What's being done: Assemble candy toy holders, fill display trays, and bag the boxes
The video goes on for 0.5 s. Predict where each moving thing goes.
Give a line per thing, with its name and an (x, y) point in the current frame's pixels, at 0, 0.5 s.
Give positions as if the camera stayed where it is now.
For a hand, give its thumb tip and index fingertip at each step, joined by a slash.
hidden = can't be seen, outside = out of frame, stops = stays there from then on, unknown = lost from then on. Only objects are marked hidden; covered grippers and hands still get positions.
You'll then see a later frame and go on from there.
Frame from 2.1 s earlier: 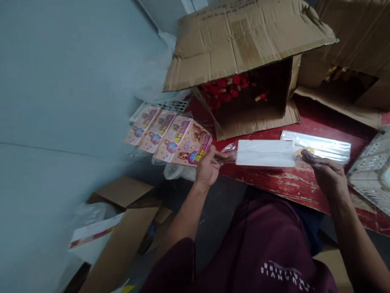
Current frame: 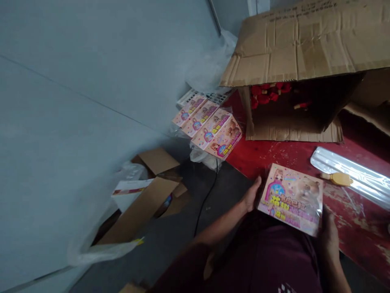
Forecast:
filled pink display box in clear bag: (291, 198) (269, 169)
left hand: (262, 180)/(269, 177) (256, 190)/(242, 168)
right hand: (314, 215)/(313, 205) (293, 173)/(290, 168)

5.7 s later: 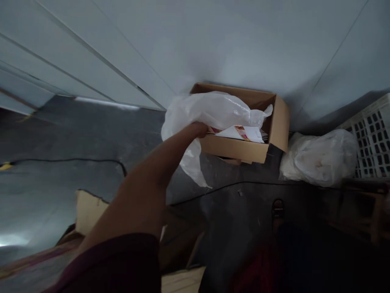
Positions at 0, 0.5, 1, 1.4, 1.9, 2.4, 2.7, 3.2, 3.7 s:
white folding display tray with pink print: hidden (232, 96) (344, 64) outside hidden hidden hidden hidden hidden

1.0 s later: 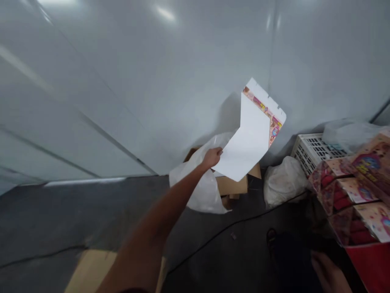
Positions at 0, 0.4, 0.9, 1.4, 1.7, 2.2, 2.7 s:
white folding display tray with pink print: (253, 134) (290, 178) (374, 263) hidden hidden hidden hidden
left hand: (223, 153)/(223, 155) (257, 213)/(255, 216) (376, 258)/(344, 223) outside outside unknown
right hand: (313, 260)/(310, 255) (320, 200)/(307, 193) outside unknown

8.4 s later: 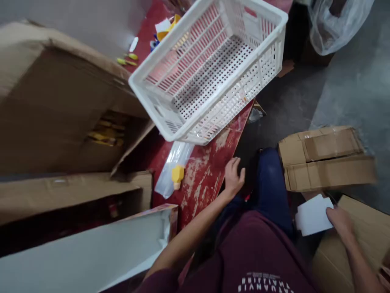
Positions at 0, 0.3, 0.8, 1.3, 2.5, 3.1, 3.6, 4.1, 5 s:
tan cardboard insert: (314, 215) (266, 202) (175, 205) (181, 224) (167, 216) (87, 272) (135, 248) (149, 238) (162, 258)
left hand: (244, 169)/(241, 161) (234, 203)/(249, 200) (175, 222)/(180, 210) (163, 241)/(189, 213) (151, 220)/(162, 199) (99, 288)/outside (134, 265)/(124, 263) (139, 252)/(149, 243) (168, 251)/(151, 254)
right hand: (333, 210)/(332, 215) (284, 243)/(275, 231) (199, 204)/(209, 194) (179, 228)/(193, 214) (181, 203)/(198, 185) (117, 233)/(98, 218) (140, 220)/(129, 221) (140, 226)/(144, 220) (195, 210)/(191, 206)

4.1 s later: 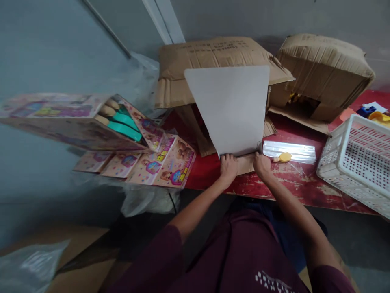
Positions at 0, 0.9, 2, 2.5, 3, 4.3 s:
tan cardboard insert: (245, 164) (226, 174) stops
small candy tube with yellow cap: hidden hidden hidden (383, 156) outside (310, 203)
left hand: (236, 160)/(236, 161) (232, 178)/(228, 165) unknown
right hand: (257, 158)/(255, 155) (276, 196)/(273, 188) (330, 163)/(326, 160) (377, 154)/(380, 150) outside (309, 195)/(313, 211)

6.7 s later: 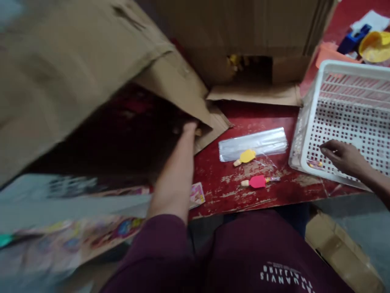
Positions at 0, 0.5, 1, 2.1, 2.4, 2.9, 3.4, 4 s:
red candy toy holder: hidden (228, 165) (218, 200) (255, 237) (252, 235) (249, 236) (242, 245) (248, 201)
small candy tube with yellow cap: (315, 164) hidden hidden (268, 240) (267, 243) (262, 236) (258, 249) (259, 197)

